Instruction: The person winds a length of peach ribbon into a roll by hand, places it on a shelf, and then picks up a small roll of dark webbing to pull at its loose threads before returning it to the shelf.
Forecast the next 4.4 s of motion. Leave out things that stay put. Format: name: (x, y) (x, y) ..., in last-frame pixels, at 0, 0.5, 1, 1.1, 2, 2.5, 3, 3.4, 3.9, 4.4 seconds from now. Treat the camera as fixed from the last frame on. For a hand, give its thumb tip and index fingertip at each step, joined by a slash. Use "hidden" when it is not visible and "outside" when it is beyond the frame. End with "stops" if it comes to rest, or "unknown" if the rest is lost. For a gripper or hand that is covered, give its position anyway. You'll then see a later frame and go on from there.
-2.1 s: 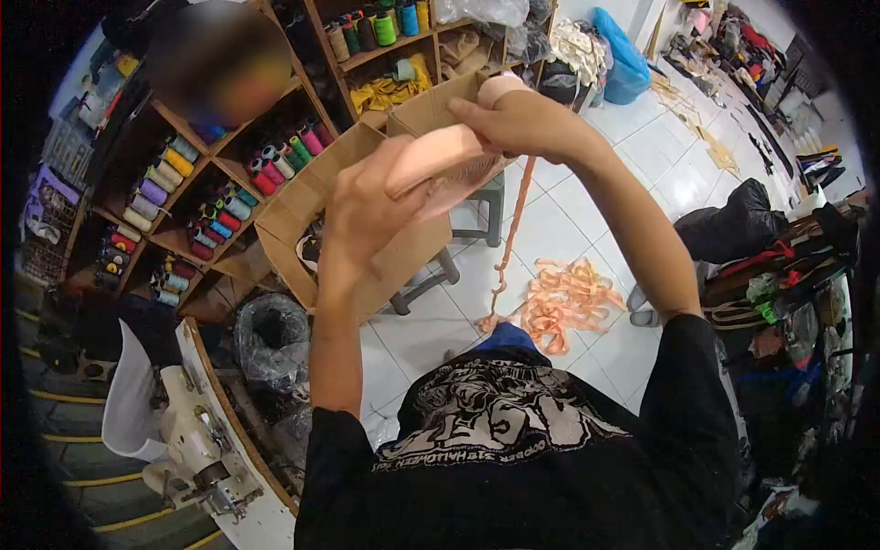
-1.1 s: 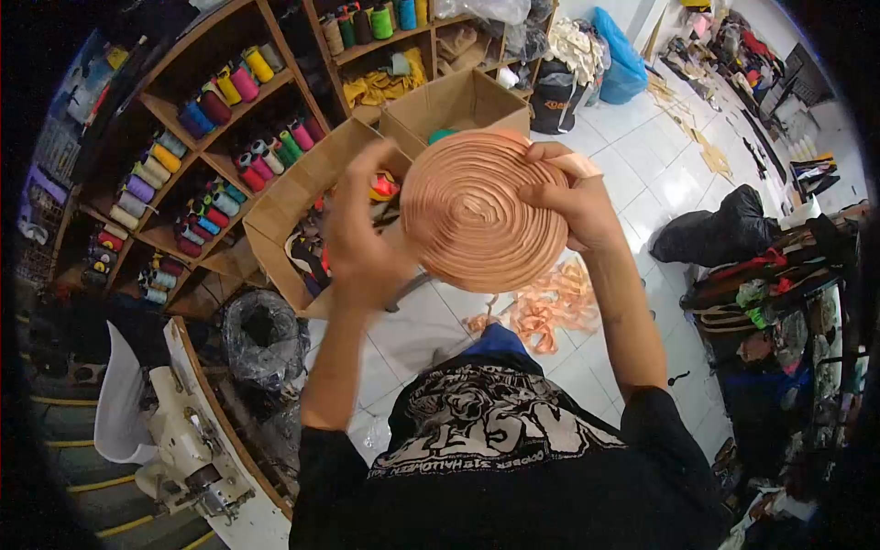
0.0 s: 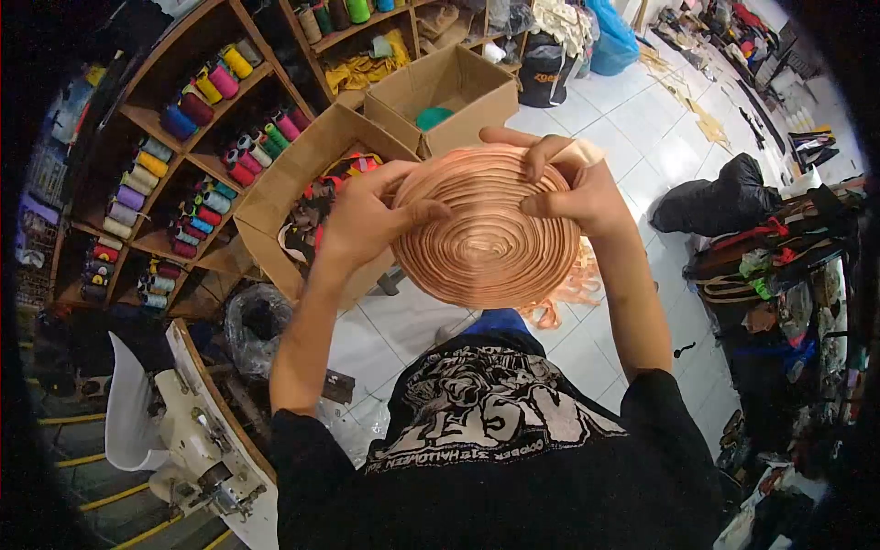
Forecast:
roll of peach ribbon: (484, 230) (475, 232) (470, 235) (466, 234) (398, 206) (350, 241) (298, 169) (326, 104) (397, 65) (461, 32)
left hand: (445, 207)/(435, 175) (453, 244)/(447, 175) (456, 237)/(462, 175) (459, 238)/(456, 180) (367, 233)/(358, 176) (330, 259)/(314, 198) (241, 208)/(216, 143) (250, 147)/(235, 107) (323, 116)/(350, 81) (505, 173)/(516, 155)
right hand: (526, 211)/(537, 180) (513, 212)/(522, 181) (506, 212)/(507, 187) (515, 188)/(507, 175) (512, 199)/(502, 161) (506, 176)/(458, 138) (488, 207)/(459, 156) (464, 188)/(480, 117) (455, 106)/(535, 47) (541, 60)/(606, 21)

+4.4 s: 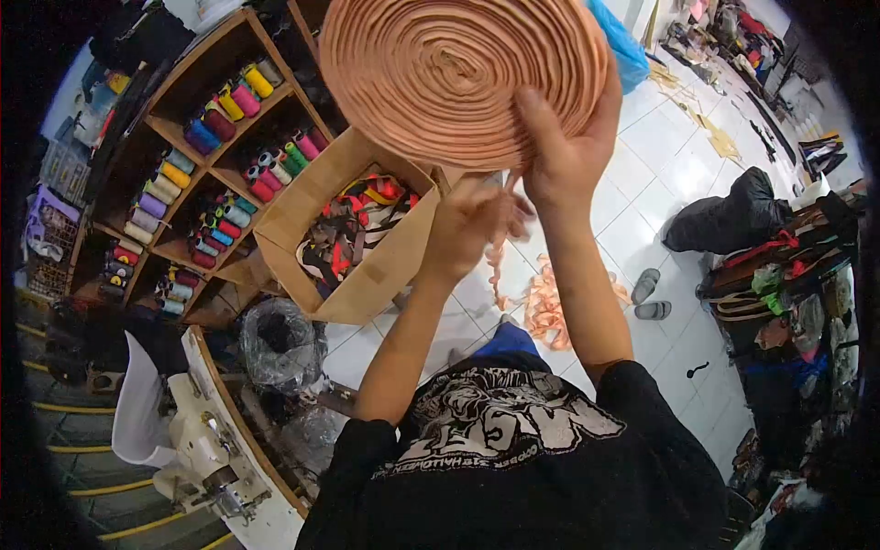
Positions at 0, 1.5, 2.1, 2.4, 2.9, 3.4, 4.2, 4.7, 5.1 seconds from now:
roll of peach ribbon: (459, 66) (526, 102) (515, 164) (538, 194) (580, 146) (620, 312) (684, 441) (723, 490) (642, 546)
left hand: (503, 195)/(515, 178) (524, 141)/(524, 155) (472, 153)/(471, 130) (464, 135)/(443, 131) (568, 223)/(573, 219) (571, 233)/(571, 228) (663, 411)/(661, 404) (659, 512)/(660, 513) (685, 489)/(683, 478)
right hand: (528, 90)/(590, 46) (563, 123)/(606, 99) (585, 141)/(575, 97) (577, 191)/(585, 134) (633, 160)/(652, 135) (665, 297)/(665, 255) (719, 450)/(724, 422) (721, 525)/(733, 515) outside/(682, 526)

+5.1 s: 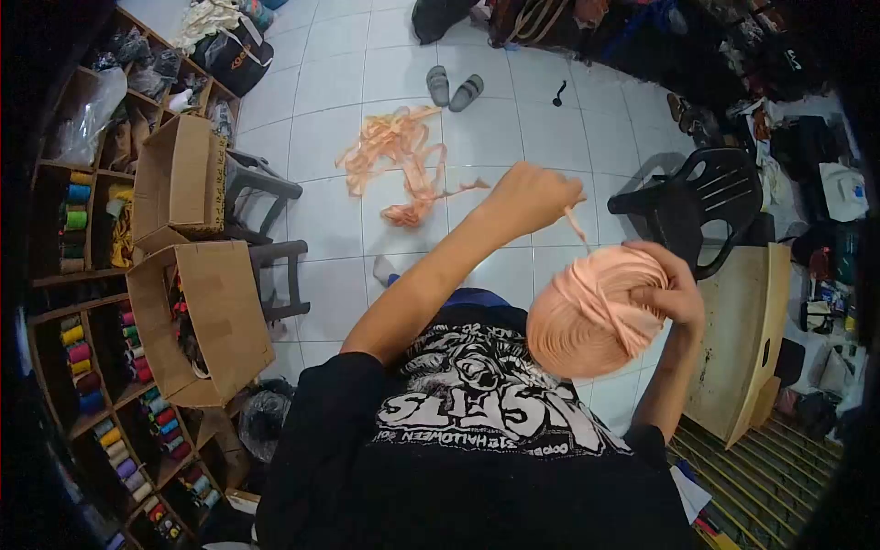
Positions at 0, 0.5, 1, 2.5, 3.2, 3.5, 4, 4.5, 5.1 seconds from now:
roll of peach ribbon: (598, 311) (717, 183) (645, 182) (663, 195) (611, 245) (656, 222) (658, 145) (638, 193) (611, 226)
left hand: (578, 205)/(561, 197) (586, 255)/(586, 254) (599, 224)/(594, 225) (575, 214)/(573, 210) outside (590, 38)/(573, 44) (590, 229)/(604, 220) (613, 177)/(599, 166) (546, 192)/(550, 185)
right hand: (638, 299)/(628, 245) (734, 231)/(726, 199) (674, 203)/(698, 187) (693, 208)/(712, 189) (653, 263)/(662, 220) (674, 231)/(693, 210) (712, 199)/(711, 165) (667, 199)/(683, 177) (673, 225)/(667, 176)

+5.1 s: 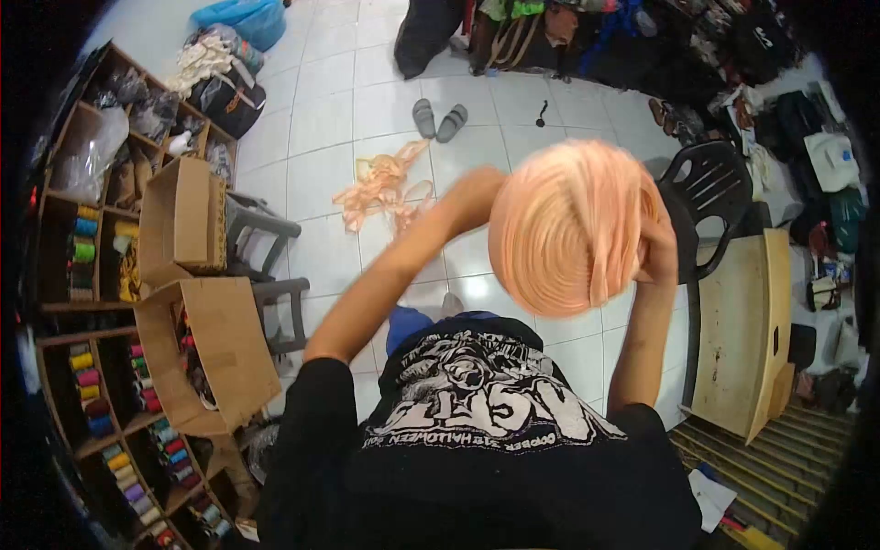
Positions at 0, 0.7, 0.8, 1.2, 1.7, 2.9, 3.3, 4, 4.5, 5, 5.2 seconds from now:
roll of peach ribbon: (573, 227) (588, 205) (577, 271) (585, 185) (583, 261) (557, 181) (575, 104) (534, 224) (586, 109) (575, 170) (597, 122)
left hand: (511, 205)/(514, 198) (527, 242)/(524, 248) (521, 256)/(517, 258) (549, 209)/(536, 220) (519, 208)/(522, 204) (516, 154)/(504, 152) (535, 210)/(534, 203) (463, 153)/(455, 145) (504, 247)/(510, 239) (506, 194)/(505, 188) (537, 246)/(543, 242)
right hand: (631, 214)/(621, 169) (656, 217)/(649, 171) (624, 247)/(620, 199) (622, 187)/(636, 162) (634, 234)/(624, 186) (583, 175)/(580, 132) (636, 125)/(645, 104) (571, 207)/(569, 180) (647, 143)/(631, 123) (615, 166)/(621, 146) (655, 155)/(646, 136)

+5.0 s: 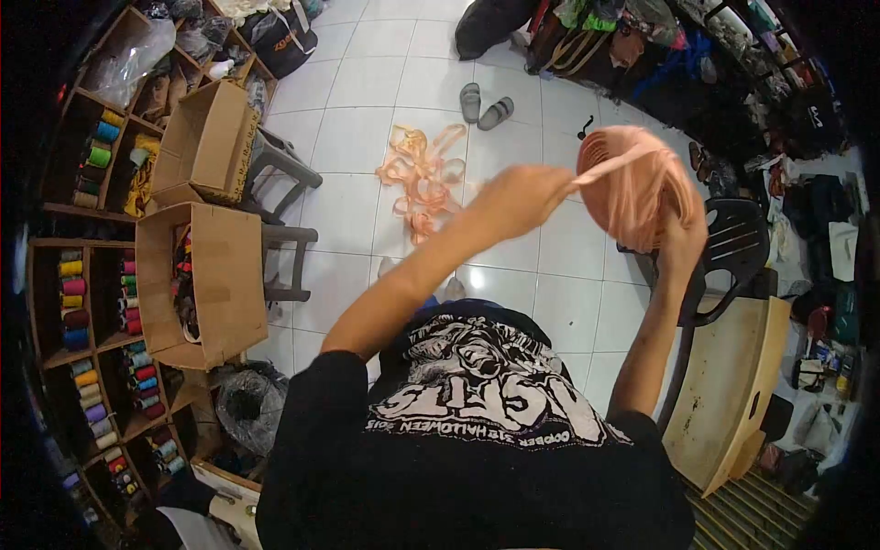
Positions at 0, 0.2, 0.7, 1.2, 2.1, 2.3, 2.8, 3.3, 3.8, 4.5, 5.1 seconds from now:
roll of peach ribbon: (634, 187) (664, 149) (654, 200) (607, 309) (614, 264) (644, 189) (591, 262) (613, 249) (628, 141) (682, 129) (652, 138)
left hand: (567, 191)/(565, 185) (581, 249)/(586, 247) (581, 228)/(576, 223) (551, 190)/(541, 181) (550, 175)/(558, 166) (594, 236)/(590, 227) (528, 156)/(525, 150) (538, 188)/(537, 186) (573, 191)/(575, 189) (578, 242)/(580, 245) (556, 235)/(559, 239)
right hand: (668, 195)/(678, 178) (707, 196)/(702, 176) (685, 215)/(695, 200) (649, 298)/(636, 260) (657, 251)/(652, 218) (682, 201)/(687, 187) (634, 248)/(625, 212) (666, 240)/(656, 197) (673, 162)/(689, 139) (721, 174)/(738, 153) (701, 168)/(708, 147)

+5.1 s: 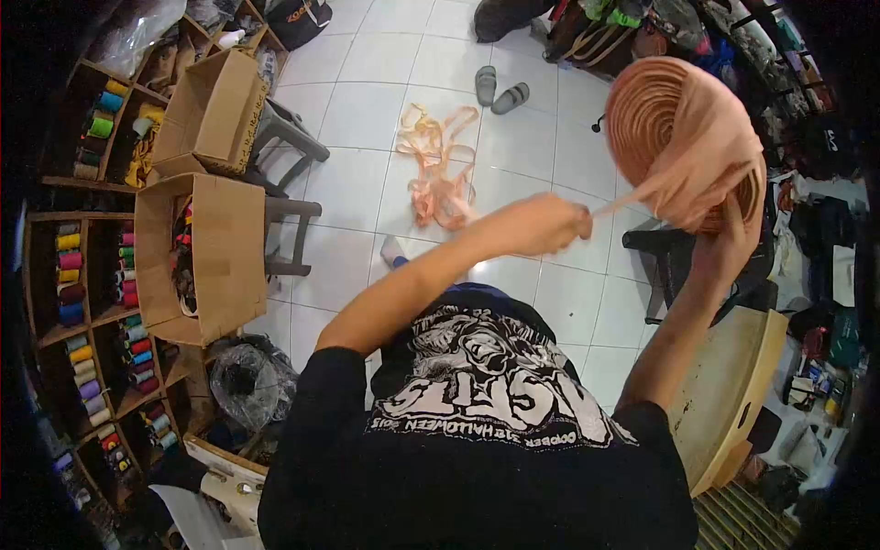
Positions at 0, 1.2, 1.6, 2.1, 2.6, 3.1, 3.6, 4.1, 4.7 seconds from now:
roll of peach ribbon: (685, 144) (670, 139) (602, 207) (628, 113) (624, 150) (591, 198) (582, 242) (655, 176) (627, 234)
left hand: (578, 230)/(580, 235) (555, 225)/(554, 217) (528, 122)/(525, 117) (558, 216)/(569, 209) (551, 152)/(544, 149) (549, 116)/(547, 105) (540, 160)/(533, 154) (546, 196)/(547, 188) (550, 162)/(551, 148)
right hand: (730, 182)/(738, 161) (705, 172)/(723, 153) (643, 199)/(645, 170) (693, 158)/(686, 131) (660, 163)/(670, 142) (624, 189)/(628, 161) (633, 230)/(619, 192) (701, 195)/(698, 161) (685, 222)/(681, 176)

